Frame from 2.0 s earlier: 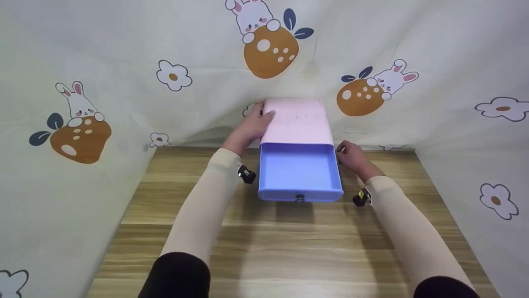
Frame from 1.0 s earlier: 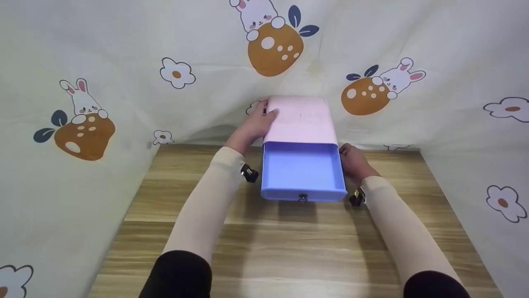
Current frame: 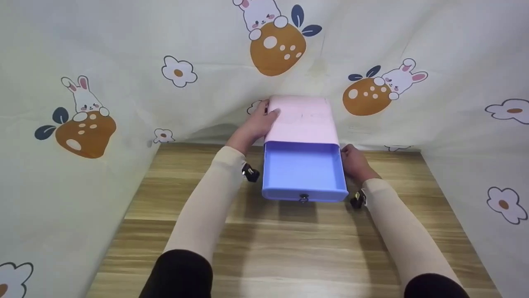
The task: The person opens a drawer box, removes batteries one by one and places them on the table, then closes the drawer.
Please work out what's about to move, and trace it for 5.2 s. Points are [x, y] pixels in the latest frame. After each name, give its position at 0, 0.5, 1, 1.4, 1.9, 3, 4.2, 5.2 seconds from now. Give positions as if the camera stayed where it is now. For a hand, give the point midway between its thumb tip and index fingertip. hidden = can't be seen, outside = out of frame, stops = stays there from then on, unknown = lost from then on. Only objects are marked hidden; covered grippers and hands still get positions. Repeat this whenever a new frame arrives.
blue plastic drawer: [304, 172] [304, 172] [304, 172] [304, 172] [304, 172] [304, 172] [304, 169] [303, 161]
right hand: [338, 155] [341, 156] [341, 151] [351, 154] [327, 199] [297, 207] [300, 204] [299, 184]

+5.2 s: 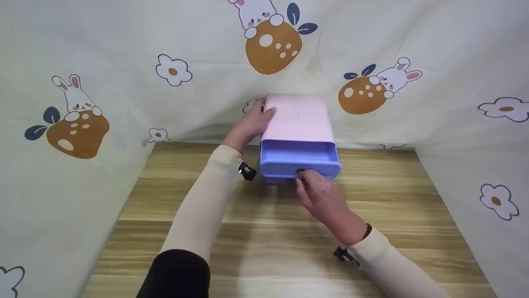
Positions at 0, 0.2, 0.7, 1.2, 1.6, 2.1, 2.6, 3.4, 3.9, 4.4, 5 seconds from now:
blue plastic drawer: [299, 160] [299, 158] [298, 154] [298, 151] [297, 149] stops
right hand: [296, 183] [296, 179] [294, 172] [294, 166] [293, 163] [292, 161] [293, 163] [287, 180] [287, 179] [288, 184] [292, 191]

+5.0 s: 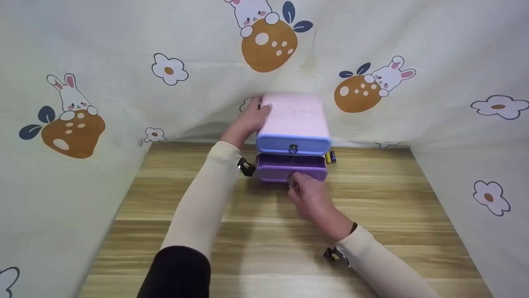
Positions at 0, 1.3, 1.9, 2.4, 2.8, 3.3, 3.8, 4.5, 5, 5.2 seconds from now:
purple plastic drawer: [291, 169] [292, 175] [293, 178] [293, 180] stops
right hand: [289, 189] [289, 204] [291, 211] [290, 214] [290, 217] [290, 221] [290, 222] [292, 203] [289, 180] [289, 180]

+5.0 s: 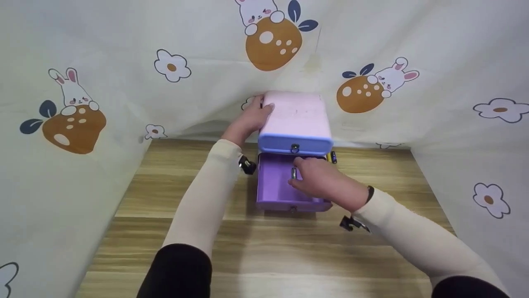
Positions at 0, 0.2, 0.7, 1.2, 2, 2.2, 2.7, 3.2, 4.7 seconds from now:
green and silver battery: [293, 174] [293, 174] hidden hidden hidden [287, 170] [302, 167] [318, 155] [348, 138]
right hand: [290, 179] [290, 180] [290, 181] [294, 180] [294, 182] [291, 181] [300, 177] [317, 165] [343, 145]

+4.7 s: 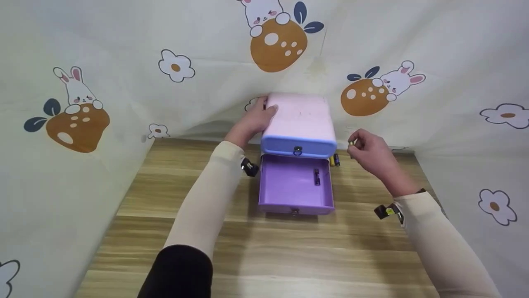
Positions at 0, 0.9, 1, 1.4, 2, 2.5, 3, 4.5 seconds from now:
green and silver battery: [353, 142] [346, 150] [346, 151] [345, 152] [346, 151] [346, 152] [344, 153] [341, 160]
right hand: [347, 148] [338, 154] [338, 154] [339, 157] [338, 156] [338, 157] [338, 159] [343, 153]

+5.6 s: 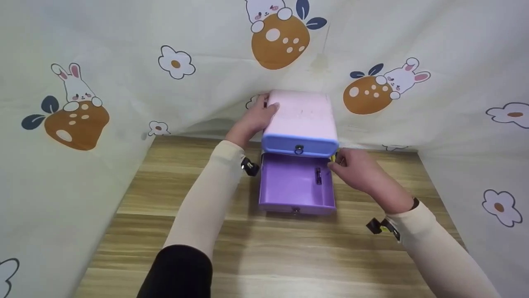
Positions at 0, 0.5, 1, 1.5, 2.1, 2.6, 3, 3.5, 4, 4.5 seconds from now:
black battery: [318, 175] [318, 175] hidden hidden hidden [306, 178] [311, 174] [322, 168] [336, 155] [345, 147]
right hand: [329, 169] [311, 177] [308, 177] [309, 175] [310, 178] [306, 186] [309, 183] [318, 176] [331, 163] [339, 156]

